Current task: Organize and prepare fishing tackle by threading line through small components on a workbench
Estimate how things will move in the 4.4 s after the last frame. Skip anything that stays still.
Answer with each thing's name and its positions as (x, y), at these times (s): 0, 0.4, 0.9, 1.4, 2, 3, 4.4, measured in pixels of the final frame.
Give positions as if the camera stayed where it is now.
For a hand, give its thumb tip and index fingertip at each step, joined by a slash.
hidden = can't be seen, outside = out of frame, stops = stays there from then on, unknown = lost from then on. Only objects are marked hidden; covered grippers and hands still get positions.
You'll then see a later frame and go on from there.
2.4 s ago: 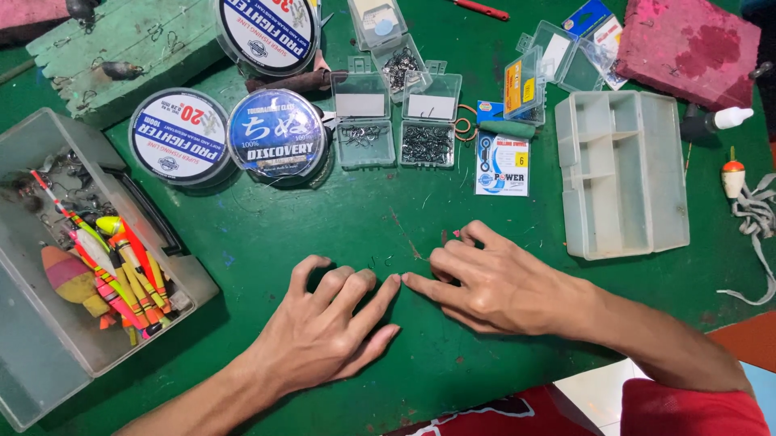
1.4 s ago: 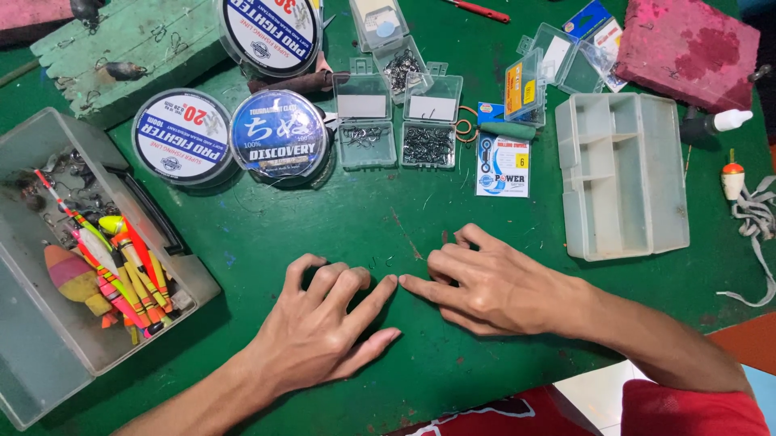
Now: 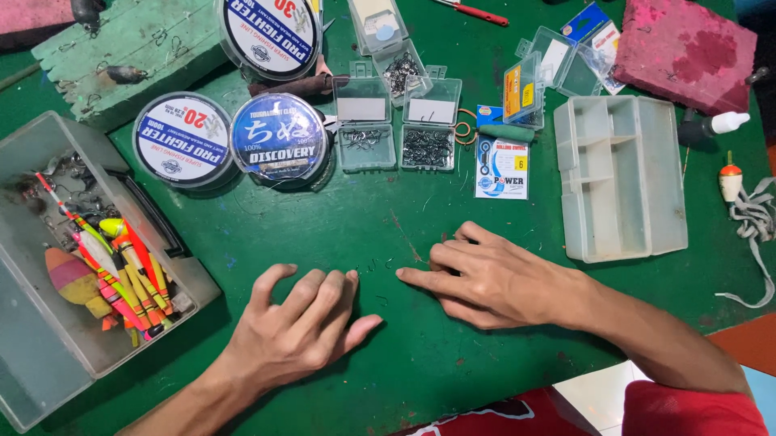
left hand: (372, 307)/(351, 271) (364, 298)/(354, 258) (353, 295)/(351, 258) (363, 303)/(349, 251) (367, 301)/(357, 257) (376, 327)/(371, 289) (372, 314)/(370, 269)
right hand: (446, 300)/(404, 270) (448, 301)/(403, 271) (447, 299)/(402, 271) (446, 299)/(400, 269) (444, 299)/(399, 269) (430, 294)/(407, 277) (398, 159)/(396, 143)

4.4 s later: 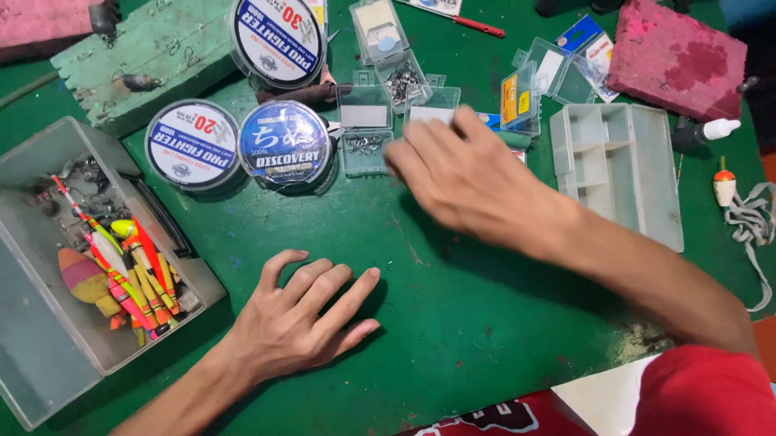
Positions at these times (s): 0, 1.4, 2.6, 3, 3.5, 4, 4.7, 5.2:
small dark fishing hook: hidden (391, 305) hidden hidden hidden (407, 289) (413, 293) (445, 187)
left hand: (374, 313)/(373, 269) (372, 329)/(386, 291) (373, 319)/(383, 274) (372, 319)/(383, 274) (373, 320)/(384, 275) (373, 321)/(384, 277) (372, 317)/(383, 275) (369, 300)/(374, 260)
right hand: (401, 161)/(399, 146) (423, 324)/(394, 305) (432, 303)/(405, 272) (428, 299)/(401, 267) (435, 316)/(415, 297) (415, 295)/(413, 283) (424, 297)/(421, 295) (454, 195)/(451, 186)

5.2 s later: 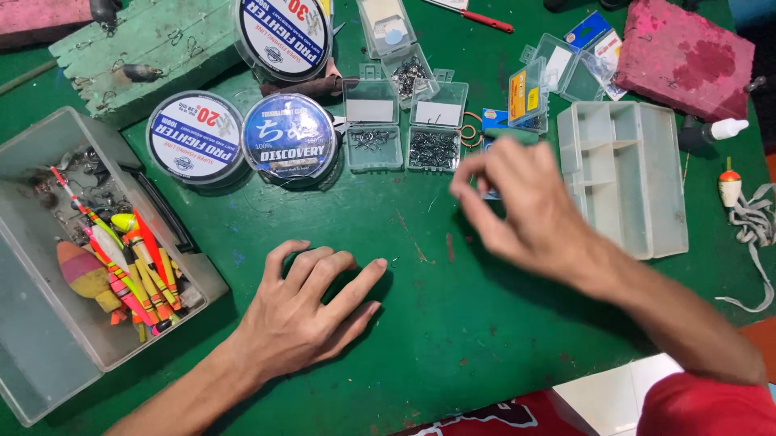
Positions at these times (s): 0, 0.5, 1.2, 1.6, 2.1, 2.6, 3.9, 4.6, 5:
orange rubber bands: (470, 130) (470, 130) (470, 130) (470, 130) (472, 127) (473, 136) (474, 149) stops
small dark fishing hook: (452, 185) (453, 131) hidden hidden hidden hidden hidden hidden hidden
right hand: (461, 193)/(458, 184) (461, 137)/(457, 129) (473, 152)/(474, 135) (482, 153)/(484, 137) (477, 142)/(491, 146) (485, 143)/(488, 142) (477, 167)/(477, 160) (432, 278)/(415, 268) (441, 294)/(421, 274)

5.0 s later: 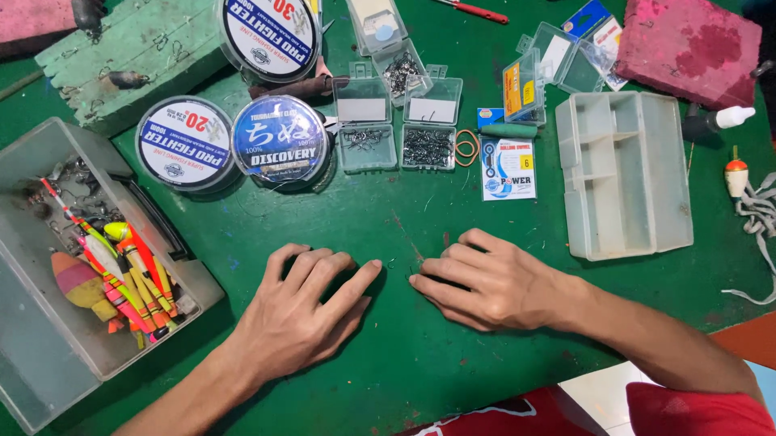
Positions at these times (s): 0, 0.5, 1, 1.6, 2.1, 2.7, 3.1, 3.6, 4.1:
right hand: (437, 296)/(416, 276) (430, 293)/(405, 268) (432, 296)/(410, 272) (414, 295)/(412, 282) (421, 295)/(426, 289) (442, 129)/(439, 121) (457, 166)/(421, 140) (394, 262)/(398, 257) (399, 264)/(395, 258)

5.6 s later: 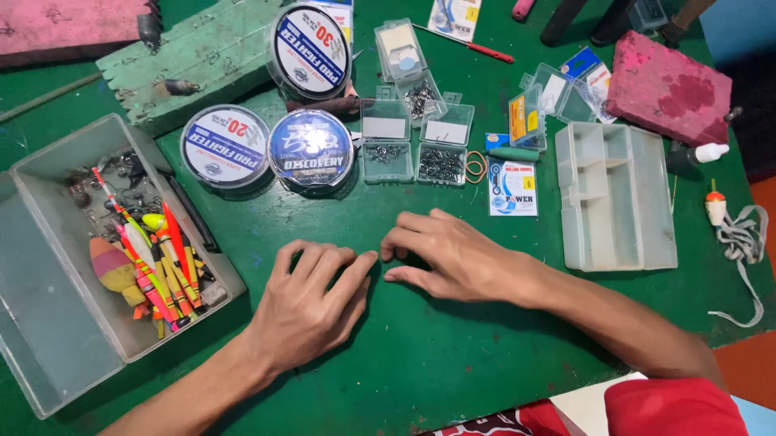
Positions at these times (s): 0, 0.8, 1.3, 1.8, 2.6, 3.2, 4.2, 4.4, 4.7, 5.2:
thin fishing float with red-white tip: (126, 220) (126, 220) (126, 220) (126, 220) (126, 220) (126, 220) (126, 220) (143, 230) (152, 230) (98, 198)
small dark fishing hook: (384, 266) (387, 251) (391, 155) hidden hidden hidden hidden hidden hidden hidden
left hand: (363, 285)/(371, 253) (362, 292)/(372, 258) (364, 292)/(372, 261) (362, 292)/(371, 261) (359, 290)/(366, 263) (328, 290)/(331, 285) (100, 260)/(90, 259) (122, 227)/(87, 233) (137, 224)/(96, 234) (72, 211)/(81, 221)
right hand: (392, 276)/(389, 258) (396, 254)/(401, 248) (397, 152)/(405, 150) (399, 171)/(411, 178) (390, 251)/(403, 247) (389, 267)/(413, 268) (382, 278)/(411, 278) (382, 278)/(409, 278) (374, 297)/(381, 281) (331, 310)/(361, 291)

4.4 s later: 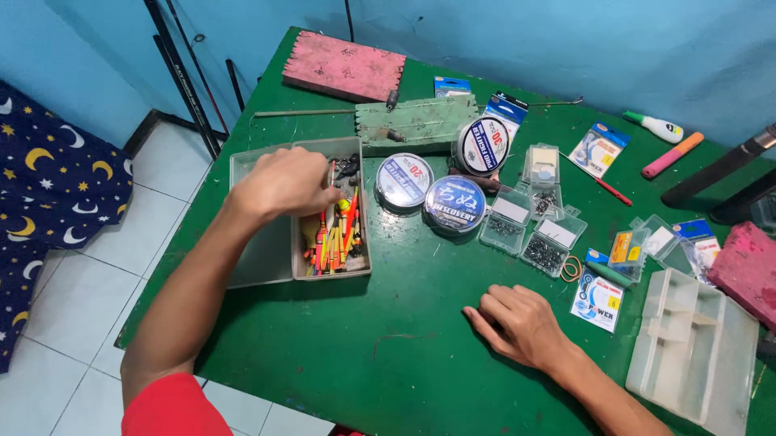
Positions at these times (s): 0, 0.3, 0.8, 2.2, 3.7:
thin fishing float with red-white tip: (331, 206) (333, 209) (331, 175) (317, 169) (748, 304)
left hand: (332, 196)/(309, 192) (337, 199)/(312, 195) (328, 173)/(323, 182) (310, 162)/(305, 175) (723, 284)/(717, 272)
right hand: (470, 308)/(492, 318) (461, 316)/(471, 308) (424, 312)/(450, 310) (343, 244)/(326, 236) (767, 335)/outside

